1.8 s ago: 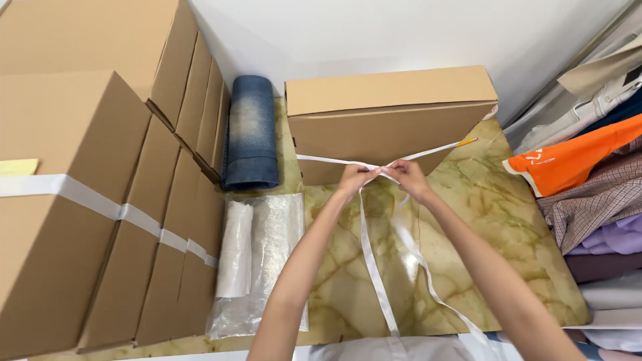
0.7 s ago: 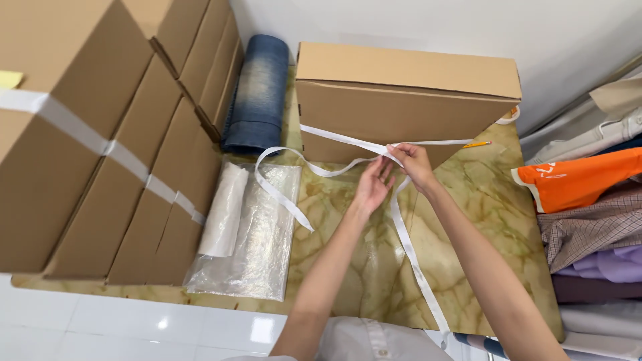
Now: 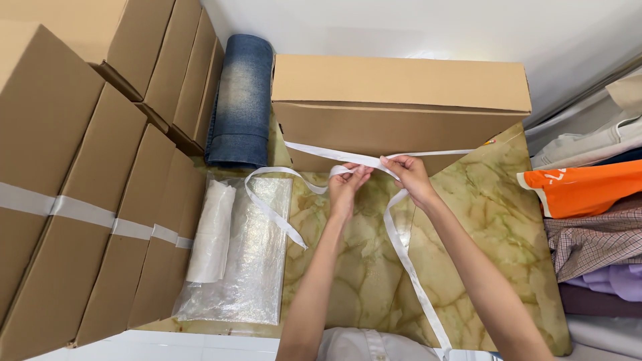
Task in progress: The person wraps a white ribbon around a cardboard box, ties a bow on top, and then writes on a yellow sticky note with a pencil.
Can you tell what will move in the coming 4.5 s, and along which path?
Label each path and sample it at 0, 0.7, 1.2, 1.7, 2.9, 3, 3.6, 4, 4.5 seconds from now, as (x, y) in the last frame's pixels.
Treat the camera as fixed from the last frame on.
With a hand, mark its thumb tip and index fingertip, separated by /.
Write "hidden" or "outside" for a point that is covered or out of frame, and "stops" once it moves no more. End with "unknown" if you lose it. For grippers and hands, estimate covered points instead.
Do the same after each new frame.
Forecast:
left hand: (364, 166)/(361, 161) (381, 166)/(383, 164) (399, 171)/(388, 168) (405, 166)/(403, 156) (409, 152)/(395, 154) (410, 151)/(397, 151) (405, 144)/(390, 143) (394, 135)/(404, 135) (406, 131)/(410, 124)
right hand: (378, 157)/(380, 164) (382, 156)/(378, 161) (382, 173)/(375, 175) (377, 173)/(372, 175) (377, 178)/(381, 174) (376, 177)/(381, 174) (376, 179)/(382, 177) (375, 180)/(382, 178) (375, 178)/(380, 182)

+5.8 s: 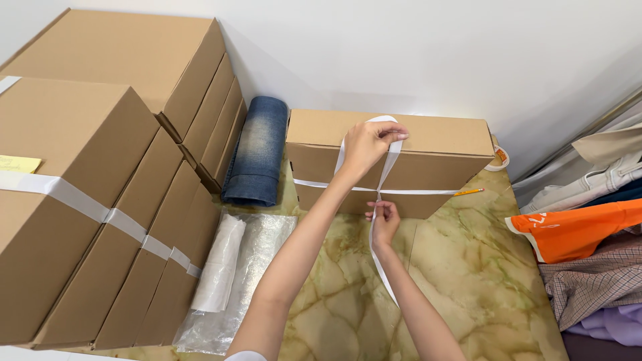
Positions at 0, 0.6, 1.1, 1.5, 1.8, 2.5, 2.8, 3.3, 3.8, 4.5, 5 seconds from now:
brown cardboard box: (386, 158) (386, 158) (383, 162) (385, 163) (386, 163) (388, 169) (389, 175) (384, 182) (406, 260) (367, 313) (375, 287)
white ribbon: (379, 191) (376, 192) (378, 193) (378, 194) (380, 194) (380, 199) (379, 202) (367, 197) (354, 256) (371, 228) (378, 240)
left hand: (402, 136)/(405, 132) (393, 130)/(399, 126) (389, 124)/(395, 117) (387, 122)/(389, 111) (389, 125)/(387, 121) (395, 187)/(390, 133) (395, 189)/(393, 133) (330, 189)/(312, 138) (308, 265)/(312, 184) (316, 306)/(333, 247) (350, 321)/(360, 302)
right hand: (380, 204)/(378, 205) (362, 222)/(361, 218) (356, 226)/(355, 222) (366, 226)/(363, 222) (365, 226)/(363, 223) (366, 227)/(364, 221) (372, 239)/(370, 231) (435, 226)/(423, 221) (437, 268)/(431, 264) (413, 204)/(416, 202) (406, 192)/(410, 190)

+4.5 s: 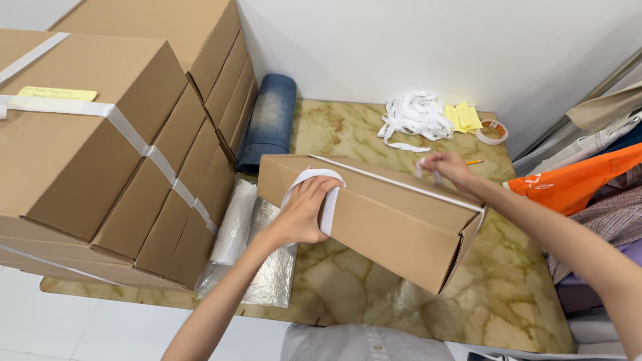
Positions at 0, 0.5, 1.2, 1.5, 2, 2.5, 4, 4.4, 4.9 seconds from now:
brown cardboard box: (373, 216) (379, 214) (380, 211) (391, 220) stops
white ribbon: (376, 178) (382, 196) (388, 214) (395, 218) (393, 219) (392, 221) (386, 234) (391, 236) (387, 239)
left hand: (327, 238)/(343, 184) (356, 266)/(366, 244) (384, 275)/(387, 259) (384, 261)/(390, 243) (393, 195)/(405, 191) (403, 145)/(402, 131) (387, 245)/(391, 245) (387, 238)/(383, 231) (384, 235)/(394, 240)
right hand: (415, 163)/(418, 163) (409, 155)/(412, 153) (402, 197)/(400, 199) (403, 217)/(399, 219) (401, 224)/(397, 226) (398, 229)/(393, 232) (396, 225)/(392, 225) (413, 237)/(410, 240) (395, 252)/(394, 253)

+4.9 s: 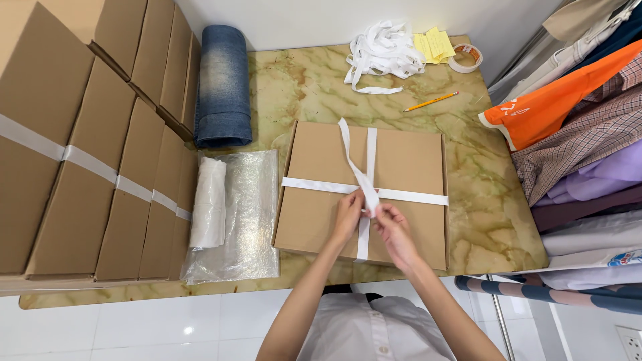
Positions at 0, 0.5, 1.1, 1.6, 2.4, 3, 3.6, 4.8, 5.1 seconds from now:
left hand: (365, 190)/(376, 193) (373, 186)/(378, 191) (367, 182)/(373, 187) (368, 182)/(372, 192) (375, 179)/(378, 187) (373, 180)/(375, 188) (375, 184)/(377, 188) (362, 191)/(364, 192) (347, 190)/(340, 190)
right hand: (377, 205)/(377, 206) (385, 170)/(380, 177) (374, 167)/(372, 170) (374, 176)/(368, 179) (383, 202)/(381, 205) (375, 184)/(357, 199) (403, 199)/(403, 207) (372, 199)/(381, 195) (378, 202)/(386, 196)

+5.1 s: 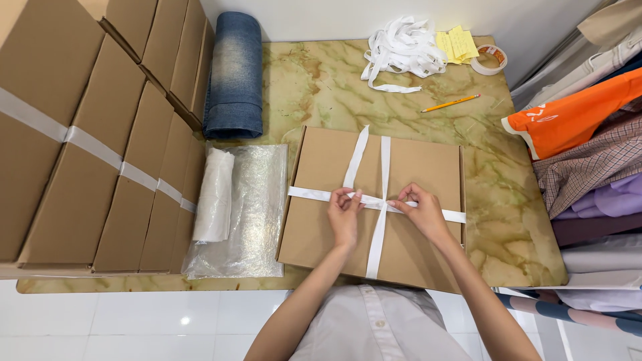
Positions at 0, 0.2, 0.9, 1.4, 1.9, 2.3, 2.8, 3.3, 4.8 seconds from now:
white ribbon: (383, 205) (378, 203) (376, 204) (374, 205) (376, 207) (380, 204) (375, 207) (375, 209) (369, 209)
left hand: (358, 191)/(352, 191) (351, 192)/(338, 192) (327, 186)/(311, 187) (313, 177)/(308, 168) (367, 207)/(358, 202) (365, 201)/(358, 200) (359, 207)/(353, 205) (356, 211)/(349, 213) (344, 208)/(341, 210)
right hand: (390, 205)/(399, 200) (383, 204)/(391, 199) (391, 207)/(375, 208) (392, 210)/(373, 209) (392, 212)/(376, 214) (392, 203)/(384, 197) (393, 209)/(377, 205) (394, 213)/(386, 212) (385, 207)/(376, 202)

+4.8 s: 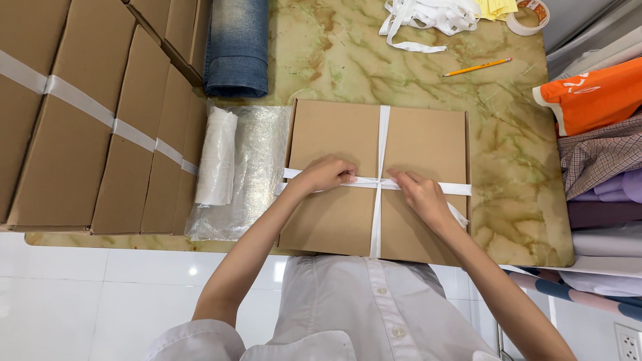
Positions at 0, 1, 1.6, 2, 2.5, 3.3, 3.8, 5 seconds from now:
left hand: (352, 180)/(349, 181) (358, 177)/(365, 179) (361, 145)/(367, 143) (368, 149)/(370, 147) (370, 153)/(369, 149) (383, 173)/(387, 172) (381, 172)/(381, 174) (376, 169)/(375, 171)
right hand: (397, 181)/(387, 176) (401, 186)/(381, 187) (403, 189)/(381, 187) (401, 190)/(379, 188) (399, 189)/(382, 189) (395, 187)/(391, 192) (399, 187)/(403, 199) (384, 175)/(388, 159)

